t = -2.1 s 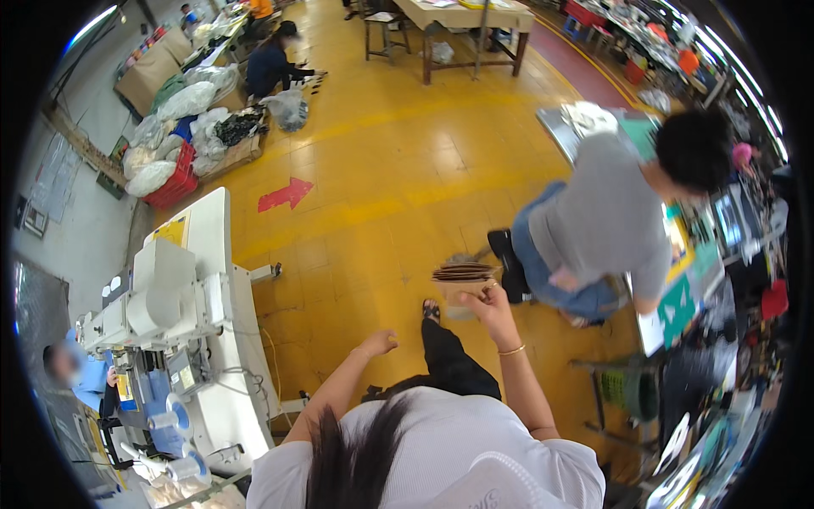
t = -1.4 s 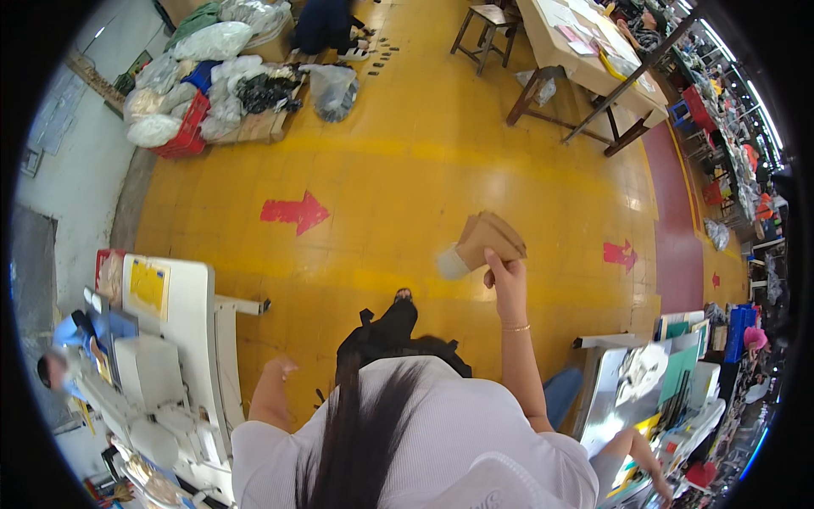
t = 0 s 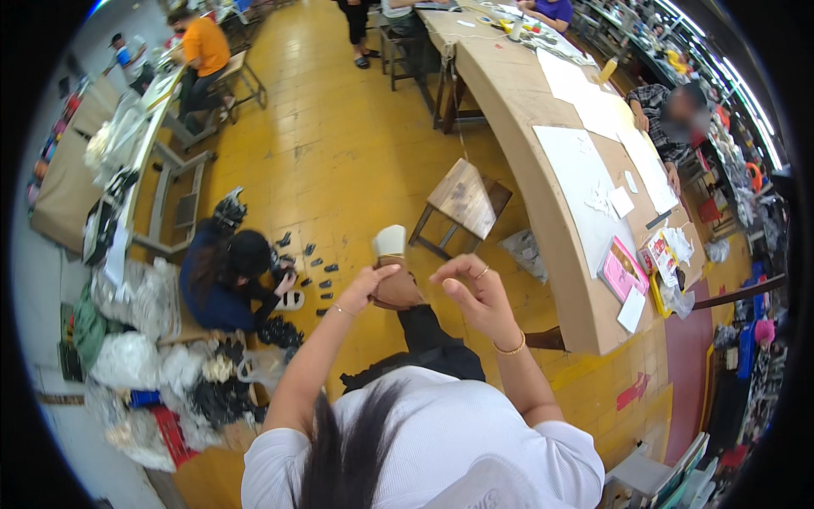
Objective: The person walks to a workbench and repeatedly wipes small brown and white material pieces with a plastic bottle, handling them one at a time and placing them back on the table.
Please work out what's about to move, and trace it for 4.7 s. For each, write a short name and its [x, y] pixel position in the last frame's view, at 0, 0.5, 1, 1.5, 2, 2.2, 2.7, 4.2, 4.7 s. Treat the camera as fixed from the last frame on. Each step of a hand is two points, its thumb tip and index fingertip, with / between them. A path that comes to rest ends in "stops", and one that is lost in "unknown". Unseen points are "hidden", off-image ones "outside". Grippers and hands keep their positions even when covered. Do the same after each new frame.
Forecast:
stack of brown and white pieces: [394, 270] [278, 245] [298, 104] [283, 85] [288, 41] [307, 18] hidden outside [317, 13]
left hand: [395, 266]/[398, 265] [298, 239]/[295, 246] [301, 99]/[299, 103] [286, 85]/[285, 90] [290, 38]/[289, 42] [309, 15]/[307, 19] [331, 18]/[330, 22] [386, 3]/[387, 6] [335, 14]/[336, 16]
right hand: [443, 290]/[437, 267] outside outside outside outside outside outside outside outside

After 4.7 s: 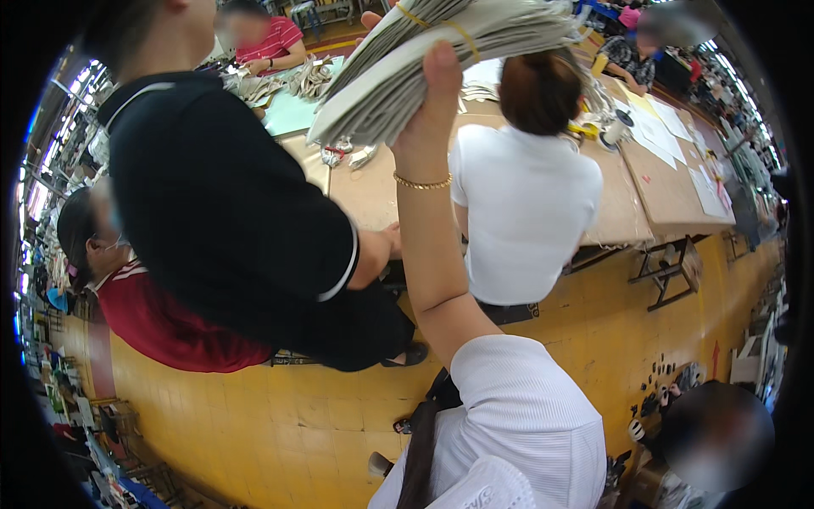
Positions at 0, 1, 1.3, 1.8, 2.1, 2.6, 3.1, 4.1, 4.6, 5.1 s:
stack of brown and white pieces: [382, 466] outside [256, 507] [210, 485] [160, 434] [137, 405] [122, 364] [98, 273] [107, 255] [107, 255]
bundle of white strips: [432, 57] [173, 439] [135, 437] [120, 398] [113, 362] [89, 311] [92, 291] [101, 244] [110, 193] [129, 182]
rubber band: hidden hidden hidden hidden hidden hidden hidden [99, 271] [102, 261] [105, 252]
left hand: [380, 424]/[377, 421] [325, 506]/[323, 502] [257, 502]/[256, 500] [211, 476]/[219, 475] [160, 431]/[167, 430] [138, 403]/[145, 403] [122, 361]/[128, 364] [98, 274]/[104, 274] [110, 270]/[112, 266] [113, 286]/[114, 289]
right hand: [424, 48]/[422, 7] [181, 486]/[149, 445] [156, 471]/[123, 435] [111, 408]/[118, 384] [103, 369]/[112, 351] [81, 316]/[91, 302] [85, 294]/[93, 283] [93, 250]/[105, 239] [107, 205]/[111, 194] [126, 191]/[130, 181]

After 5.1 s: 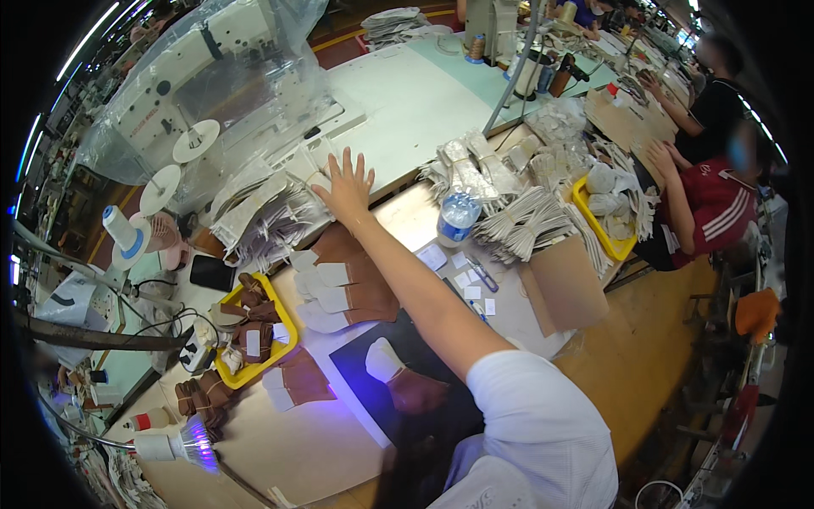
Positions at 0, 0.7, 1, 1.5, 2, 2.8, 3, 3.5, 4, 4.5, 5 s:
stack of brown and white pieces: [404, 379] [404, 379] [404, 379] [404, 379] [404, 379] [388, 385] [381, 406] [412, 391] [437, 408] [400, 390] [412, 380]
bundle of white strips: [318, 163] [325, 185] stops
rubber band: [396, 374] [396, 374] [396, 374] [396, 374] [396, 374] [382, 388] [377, 410] [411, 391] [466, 338] [516, 317] [509, 278]
left hand: [365, 447]/[368, 449] [379, 445]/[383, 447] [411, 460]/[412, 462] [407, 445]/[403, 445] [414, 457]/[409, 464] [397, 390]/[380, 376] [378, 402]/[380, 382] [399, 388]/[399, 370] [432, 420]/[427, 383] [400, 399]/[403, 379] [415, 380]/[402, 367]
right hand: [315, 189]/[333, 155] [535, 405]/[544, 403] [529, 363]/[528, 369] [519, 384]/[525, 385] [529, 411]/[529, 405] [396, 386]/[396, 365] [401, 401]/[394, 388] [421, 382]/[419, 377] [474, 302]/[472, 309] [514, 311]/[513, 313] [514, 267]/[517, 258]

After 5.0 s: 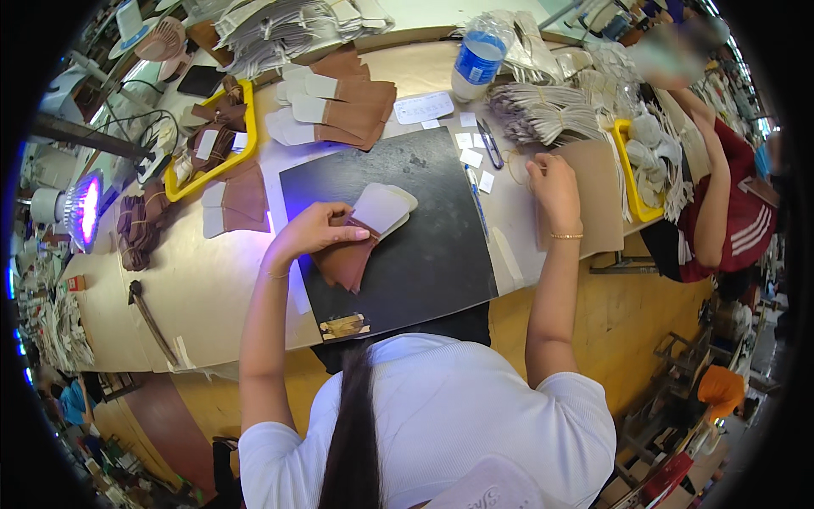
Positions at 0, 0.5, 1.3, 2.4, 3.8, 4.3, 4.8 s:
stack of brown and white pieces: [362, 235] [359, 212] [370, 241] [361, 251] stops
plastic bottle with blue label: [480, 59] [481, 53] [503, 99] [427, 201] [410, 174] [426, 163] [437, 268]
left hand: [367, 236]/[358, 223] [376, 235]/[348, 190] [383, 262]/[350, 223] [365, 242]/[359, 224] [371, 239]/[369, 224] [372, 239]/[366, 226] [367, 238]/[362, 223]
right hand: [530, 163]/[536, 157] [454, 76]/[488, 68] [554, 92]/[497, 82] [430, 221]/[442, 142] [407, 195]/[429, 165] [409, 190]/[446, 132] [421, 276]/[447, 194]

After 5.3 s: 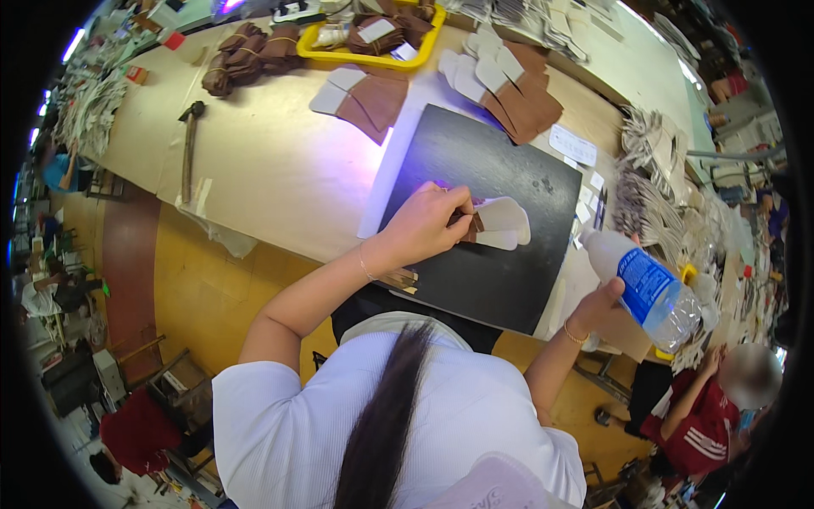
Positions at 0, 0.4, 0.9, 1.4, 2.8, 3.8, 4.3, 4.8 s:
plastic bottle with blue label: [642, 286] [641, 283] [643, 290] [485, 277] [513, 200] [649, 256] [648, 266] [652, 265]
brown and white piece: [476, 218] [484, 134] [482, 99] [487, 97] [487, 97] [487, 97] hidden hidden
brown and white piece: hidden hidden hidden [473, 215] hidden [470, 222] [546, 67] [513, 49]
left hand: [466, 223]/[464, 215] [474, 137]/[462, 94] [485, 72]/[437, 33] [458, 221]/[460, 204] [463, 223]/[463, 201] [454, 233]/[460, 217] [542, 62]/[529, 53] [508, 47]/[472, 11]
right hand: [611, 271]/[642, 256] [620, 276]/[646, 260] [626, 286]/[641, 268] [468, 262]/[498, 214] [471, 213]/[506, 179] [626, 250]/[650, 243] [629, 261]/[648, 257] [636, 262]/[652, 254]

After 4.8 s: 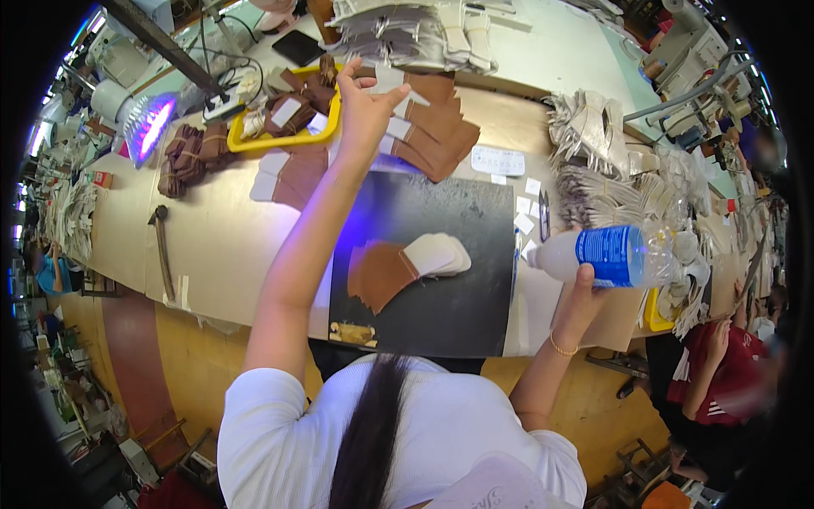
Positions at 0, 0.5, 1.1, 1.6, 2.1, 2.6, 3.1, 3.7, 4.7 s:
plastic bottle with blue label: [605, 256] [415, 286] [468, 239] [492, 206] [513, 199] [583, 243] [606, 257] [608, 263] [524, 127]
brown and white piece: hidden hidden [423, 258] [423, 258] [423, 258] [417, 268] [436, 222] [429, 83] [424, 114]
left hand: [402, 90]/[362, 64] [406, 275]/[398, 250] [416, 268]/[410, 249] [414, 264]/[409, 248] [408, 261]/[405, 252] [399, 269]/[394, 261] [427, 239]/[432, 191] [440, 97]/[407, 79] [409, 271]/[411, 254]
right hand: [583, 261]/[606, 242] [407, 284]/[417, 240] [434, 265]/[449, 235] [453, 240]/[479, 212] [465, 227]/[497, 201] [540, 243]/[584, 221] [573, 258]/[606, 240] [579, 268]/[607, 246] [554, 122]/[509, 112]

